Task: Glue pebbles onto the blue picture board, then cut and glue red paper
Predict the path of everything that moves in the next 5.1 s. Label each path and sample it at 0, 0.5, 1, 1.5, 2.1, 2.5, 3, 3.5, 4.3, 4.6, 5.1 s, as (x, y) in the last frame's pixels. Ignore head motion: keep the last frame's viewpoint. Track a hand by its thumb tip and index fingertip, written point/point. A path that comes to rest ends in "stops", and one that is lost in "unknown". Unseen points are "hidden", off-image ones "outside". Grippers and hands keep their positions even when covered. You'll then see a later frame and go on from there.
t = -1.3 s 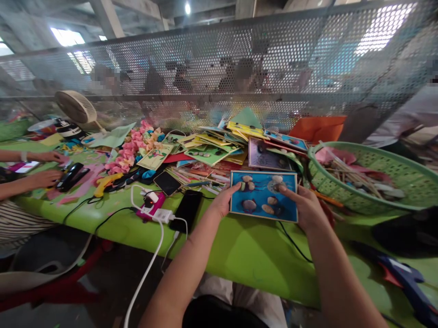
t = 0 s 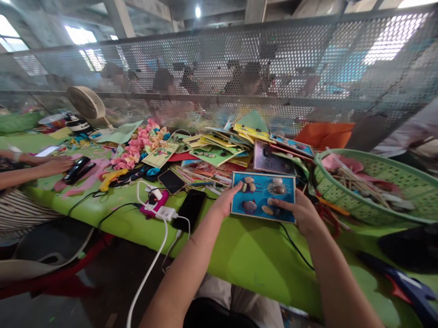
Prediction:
right hand: (272, 199)/(275, 187) (280, 191)/(279, 189) stops

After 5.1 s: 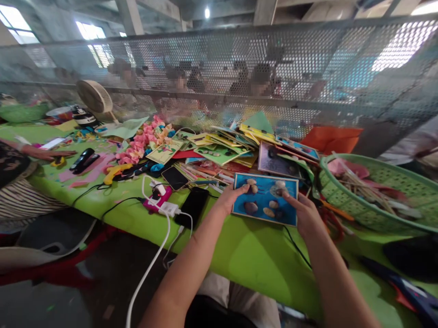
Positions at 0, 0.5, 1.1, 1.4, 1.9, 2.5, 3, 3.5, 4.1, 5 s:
blue picture board with pebbles: (266, 199) (259, 194) (261, 195) (261, 195) (262, 194) (265, 193) (266, 192) (265, 186) (265, 183) (268, 182)
right hand: (282, 193)/(281, 190) (273, 206)/(270, 194) (272, 206)/(271, 192) (275, 200)/(272, 192) (281, 192)/(278, 189) (288, 189)/(285, 185) (289, 190)/(285, 187) (304, 186)/(285, 191) (275, 205)/(267, 189) (270, 200)/(266, 191)

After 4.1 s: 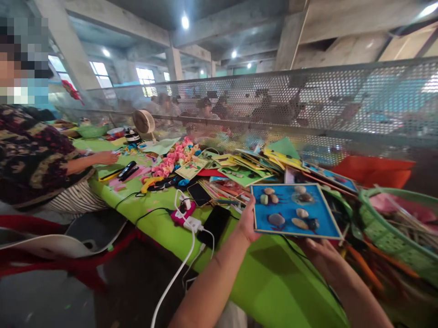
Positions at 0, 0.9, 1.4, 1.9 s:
blue picture board with pebbles: (294, 210) (297, 209) (298, 212) (310, 212)
left hand: (254, 192)/(276, 197) (259, 193)/(276, 196) (259, 193)/(276, 196) (263, 198)/(272, 203)
right hand: (306, 236)/(296, 216) (300, 230)/(295, 219) (297, 232)/(294, 224) (308, 230)/(310, 225)

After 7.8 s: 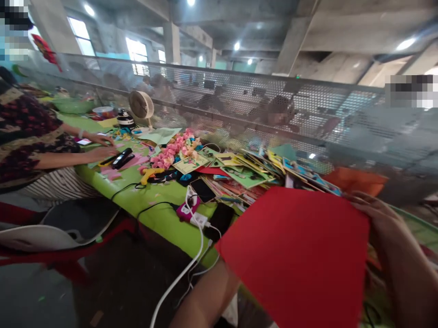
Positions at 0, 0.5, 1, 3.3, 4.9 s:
red paper sheet: (301, 255) (298, 250) (300, 300) (279, 290) (307, 309)
right hand: (348, 199)/(346, 199) (369, 228)/(376, 219) (347, 276)/(345, 250) outside unknown

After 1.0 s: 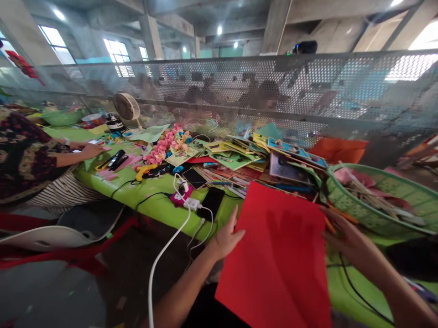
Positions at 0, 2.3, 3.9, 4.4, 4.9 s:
red paper sheet: (279, 253) (261, 249) (284, 258) (285, 262) (279, 258)
left hand: (243, 231)/(243, 209) (233, 264)/(232, 256) (245, 241)/(244, 218) (245, 239)/(243, 218) (243, 235)/(243, 217)
right hand: (321, 229)/(319, 209) (323, 317)/(308, 283) unknown

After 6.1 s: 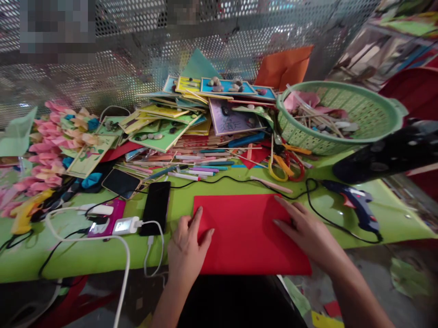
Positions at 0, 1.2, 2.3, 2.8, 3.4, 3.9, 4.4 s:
red paper sheet: (245, 233) (248, 237) (233, 228) (235, 220) stops
left hand: (206, 228)/(201, 209) (224, 242)/(210, 222) (206, 236)/(200, 219) (210, 227)/(206, 208) (214, 232)/(206, 211) (211, 234)/(206, 218) (216, 235)/(206, 218)

